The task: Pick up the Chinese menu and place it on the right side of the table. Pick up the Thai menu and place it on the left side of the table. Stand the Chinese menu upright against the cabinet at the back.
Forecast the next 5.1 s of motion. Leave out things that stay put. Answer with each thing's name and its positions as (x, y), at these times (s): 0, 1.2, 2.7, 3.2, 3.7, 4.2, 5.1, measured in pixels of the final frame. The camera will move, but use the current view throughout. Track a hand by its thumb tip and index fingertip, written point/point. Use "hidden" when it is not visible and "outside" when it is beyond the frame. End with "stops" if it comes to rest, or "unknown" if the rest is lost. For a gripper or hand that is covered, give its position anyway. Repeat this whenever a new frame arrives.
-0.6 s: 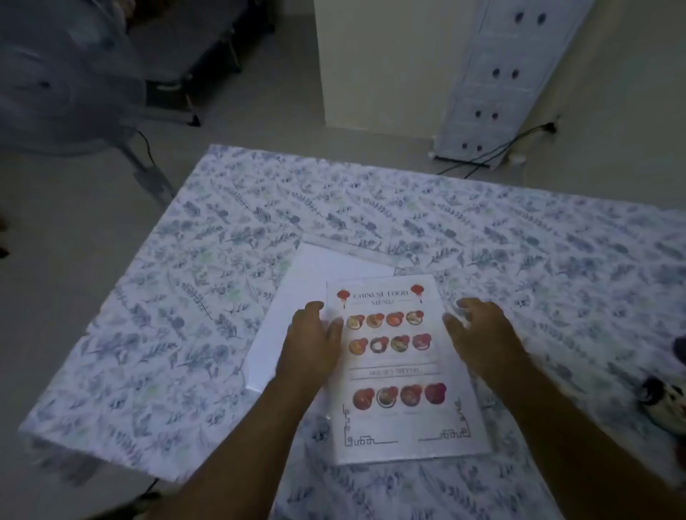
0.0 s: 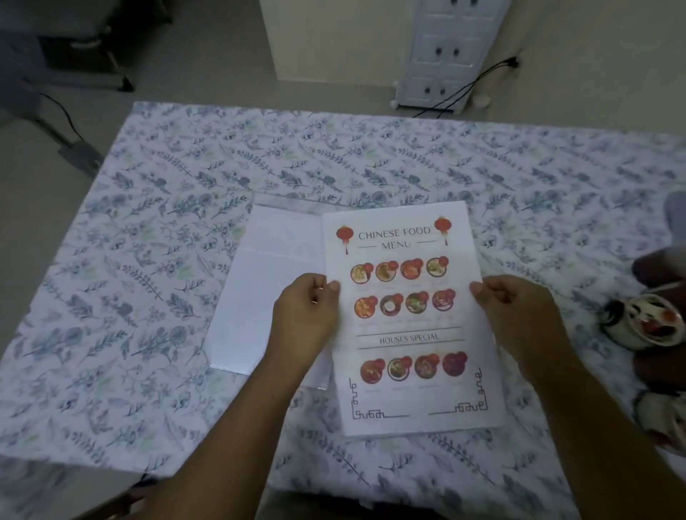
Chinese food menu stand with red lanterns: (407, 316) (522, 274) (522, 274) (522, 274) (522, 274) (522, 274) (516, 272)
Thai food menu stand with yellow lettering: (268, 284) (268, 284) (268, 267) (230, 243) (223, 245) (210, 257) (210, 257)
left hand: (332, 280)/(335, 295) (374, 321)/(359, 281) (136, 253)/(154, 251) (117, 224)/(134, 220) (115, 233)/(135, 225) (251, 370)/(219, 311) (448, 249)/(450, 264)
right hand: (477, 282)/(474, 285) (507, 375)/(502, 326) (328, 277)/(328, 260) (296, 241)/(290, 240) (290, 252)/(288, 245) (365, 393)/(396, 315) (629, 268)/(618, 270)

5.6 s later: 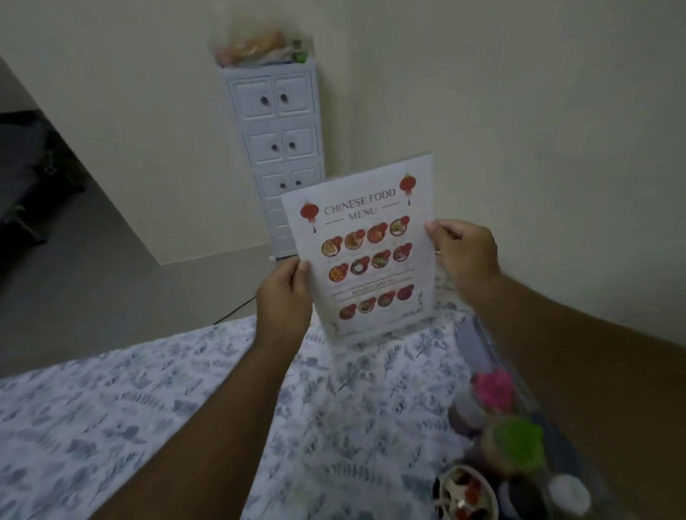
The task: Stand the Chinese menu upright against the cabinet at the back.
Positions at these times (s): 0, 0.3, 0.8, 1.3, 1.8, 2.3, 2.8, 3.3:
Chinese food menu stand with red lanterns: (367, 252) (408, 256) (411, 259) (380, 305) (380, 305) hidden hidden hidden
left hand: (304, 263)/(319, 269) (359, 257)/(368, 262) (358, 262)/(352, 255) outside/(168, 462) outside outside outside outside
right hand: (430, 225)/(428, 226) (461, 239)/(459, 240) (442, 258)/(448, 250) (273, 501)/(312, 414) outside outside outside outside

